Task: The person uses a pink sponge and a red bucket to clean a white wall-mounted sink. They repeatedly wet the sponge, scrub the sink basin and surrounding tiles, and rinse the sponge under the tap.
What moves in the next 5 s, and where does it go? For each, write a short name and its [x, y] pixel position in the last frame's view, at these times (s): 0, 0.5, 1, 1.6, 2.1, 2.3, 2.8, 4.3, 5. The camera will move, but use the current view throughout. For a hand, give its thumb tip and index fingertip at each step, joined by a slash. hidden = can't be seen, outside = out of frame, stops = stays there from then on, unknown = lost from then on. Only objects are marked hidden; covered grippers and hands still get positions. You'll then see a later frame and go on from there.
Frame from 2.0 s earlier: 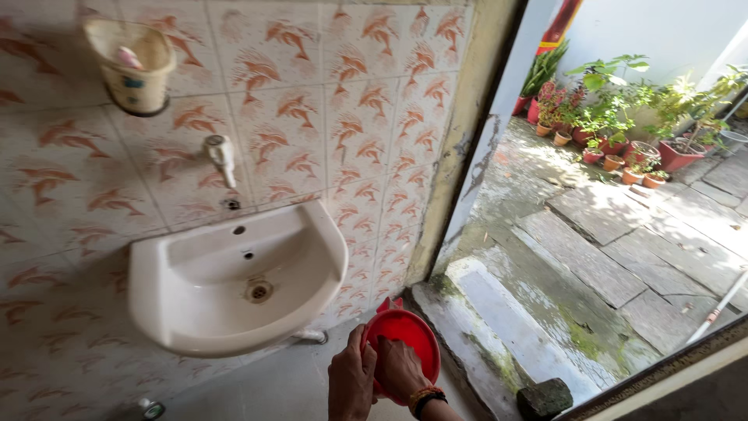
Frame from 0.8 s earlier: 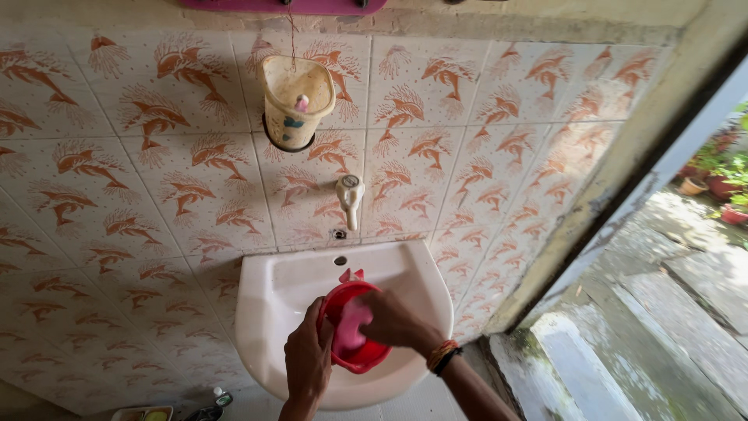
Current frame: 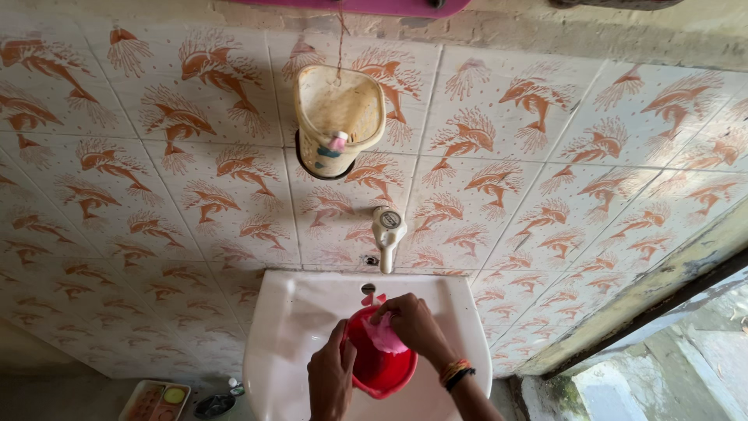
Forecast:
small red plastic bucket: [380, 352] [364, 311] [341, 295] [357, 271] [357, 258] [356, 258] [364, 265] [357, 319] [346, 317]
pink sponge: [385, 334] [351, 317] [334, 300] [337, 269] [337, 269] [337, 269] [337, 269] [344, 285] [382, 245]
cream plastic tap knob: [389, 225] [389, 225] [389, 225] [352, 180] [344, 176] [346, 179] [353, 185] [364, 191] [364, 191]
left hand: [350, 339]/[347, 320] [336, 303]/[333, 285] [311, 286]/[317, 281] [325, 253]/[334, 252] [324, 241]/[335, 241] [324, 241]/[336, 243] [332, 256]/[331, 241] [330, 313]/[329, 297] [317, 309]/[319, 295]
right hand: [393, 314]/[376, 314] [351, 328]/[350, 316] [341, 302]/[338, 289] [351, 204]/[366, 186] [364, 195]/[335, 177] [358, 194]/[338, 187] [358, 198]/[354, 174] [361, 269]/[362, 288] [386, 264]/[390, 240]

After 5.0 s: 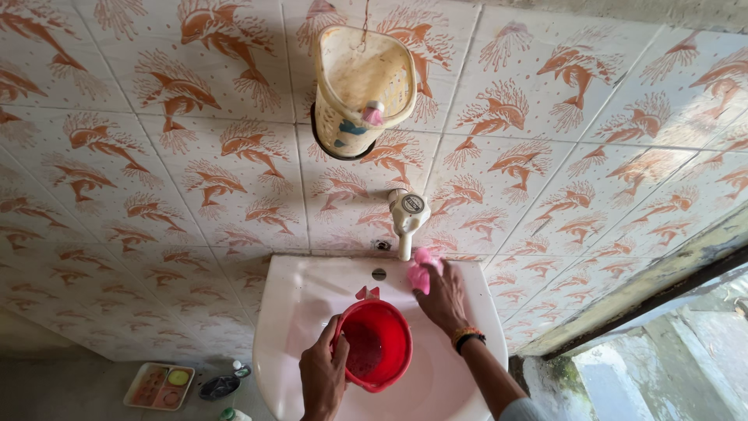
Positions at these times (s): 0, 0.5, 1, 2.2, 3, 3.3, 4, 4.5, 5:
small red plastic bucket: [373, 344] [395, 349] [382, 336] [394, 321] [396, 326] [395, 327] [392, 329] [389, 324] [392, 331]
left hand: [343, 331]/[346, 315] [369, 331]/[365, 308] [357, 315]/[359, 303] [367, 304]/[369, 286] [367, 309]/[369, 295] [369, 306]/[371, 288] [365, 310]/[364, 288] [362, 309]/[363, 292] [365, 312]/[366, 296]
right hand: [419, 283]/[426, 258] [356, 352]/[356, 329] [372, 323]/[370, 320] [355, 324]/[355, 304] [361, 337]/[357, 318] [357, 336]/[355, 321] [356, 340]/[354, 323] [363, 326]/[364, 315] [361, 330]/[363, 318]

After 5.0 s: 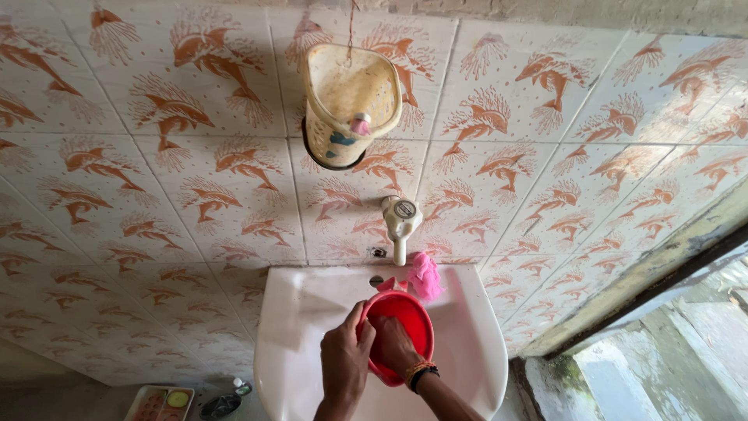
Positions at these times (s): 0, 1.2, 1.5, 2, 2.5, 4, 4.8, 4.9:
small red plastic bucket: [396, 336] [410, 332] [408, 331] [372, 330] [339, 320] [388, 328] stops
pink sponge: [424, 276] [424, 276] [424, 276] [424, 276] [424, 276] hidden hidden [365, 339]
left hand: [368, 319]/[368, 303] [383, 315]/[384, 301] [383, 315]/[382, 301] [350, 317]/[342, 295] [305, 322]/[295, 305] [360, 313]/[357, 295] [356, 315]/[353, 297] [354, 314]/[352, 296]
right hand: [366, 339]/[368, 326] [373, 342]/[369, 324] [383, 337]/[381, 324] [399, 310]/[382, 306] [420, 300]/[413, 289] [363, 347]/[353, 319] [358, 347]/[357, 323] [364, 345]/[361, 325]

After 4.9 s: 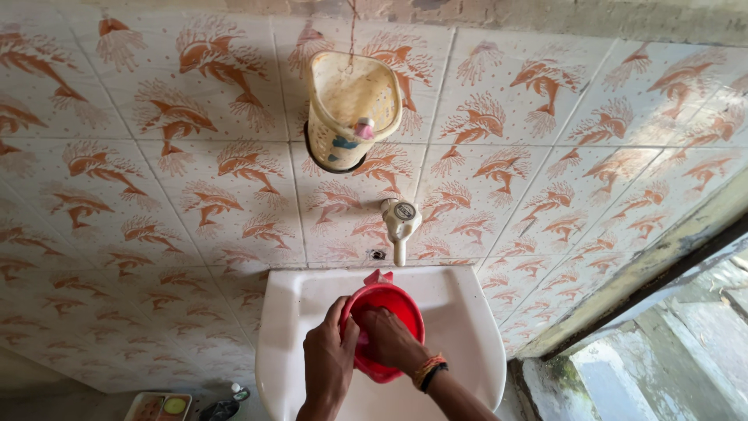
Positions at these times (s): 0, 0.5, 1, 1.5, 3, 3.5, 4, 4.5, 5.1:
small red plastic bucket: [383, 330] [392, 322] [391, 318] [388, 316] [350, 331] [350, 328] [343, 316] [288, 281] [286, 287]
pink sponge: [362, 339] hidden hidden hidden [337, 280] [338, 283] [340, 272] [326, 279] [330, 261]
left hand: [352, 314]/[350, 296] [360, 307]/[357, 290] [357, 304]/[359, 293] [357, 303]/[357, 288] [317, 315]/[325, 309] [315, 315]/[324, 307] [309, 307]/[317, 298] [252, 282]/[254, 270] [251, 279]/[252, 268]
right hand: [360, 346]/[358, 326] [368, 351]/[357, 324] [362, 336]/[355, 312] [358, 333]/[353, 311] [345, 280]/[346, 284] [345, 283]/[348, 289] [349, 273]/[349, 271] [324, 277]/[332, 262] [327, 269]/[346, 248]

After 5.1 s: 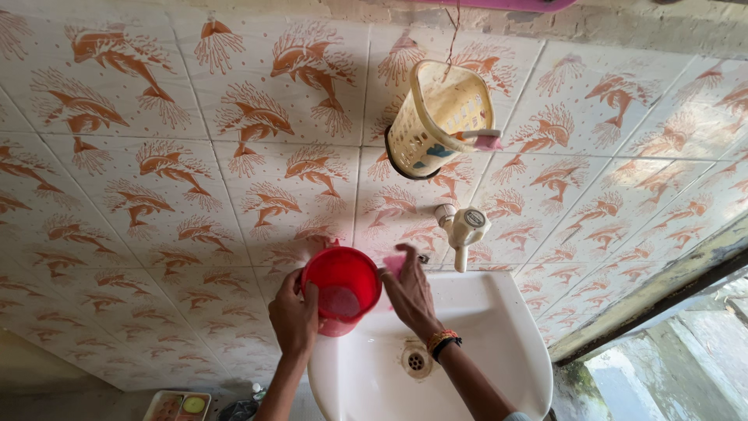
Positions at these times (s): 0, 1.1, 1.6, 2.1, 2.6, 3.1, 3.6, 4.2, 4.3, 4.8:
small red plastic bucket: [340, 289] [320, 289] [322, 286] [318, 293] stops
pink sponge: [395, 264] [324, 265] [355, 251] [406, 274] [442, 287] [421, 295] [421, 286] [420, 286] [416, 304] [415, 295]
left hand: [309, 281]/[306, 269] [291, 280]/[286, 278] [293, 282]/[273, 277] [329, 318]/[307, 309] [347, 354]/[319, 335] [343, 361]/[302, 359] [348, 364]/[308, 364] stops
right hand: [382, 272]/[397, 252] [322, 265]/[325, 250] [362, 253]/[363, 239] [415, 274]/[413, 258] [441, 291]/[446, 274] [426, 309]/[422, 298] [419, 295]/[418, 288] [422, 295]/[419, 286] [418, 311]/[414, 301] [417, 302]/[415, 291]

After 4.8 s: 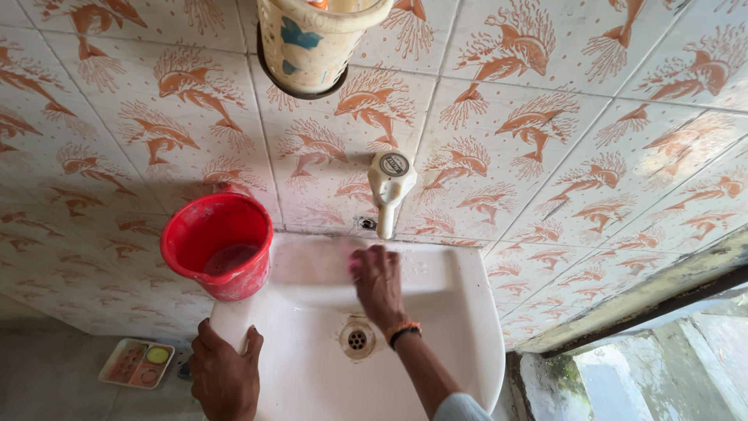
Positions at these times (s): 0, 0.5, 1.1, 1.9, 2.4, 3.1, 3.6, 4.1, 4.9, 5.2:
pink sponge: [355, 261] [369, 249] [427, 256] [429, 254] [433, 255] [396, 264] [408, 268] [402, 271] [402, 260] [431, 263]
right hand: [357, 269]/[356, 256] [370, 256]/[369, 248] [429, 268]/[433, 254] [434, 263]/[433, 252] [434, 267]/[431, 249] [392, 277]/[388, 265] [404, 286]/[401, 276] [400, 284]/[403, 268] [396, 270]/[397, 253] [426, 275]/[433, 259]

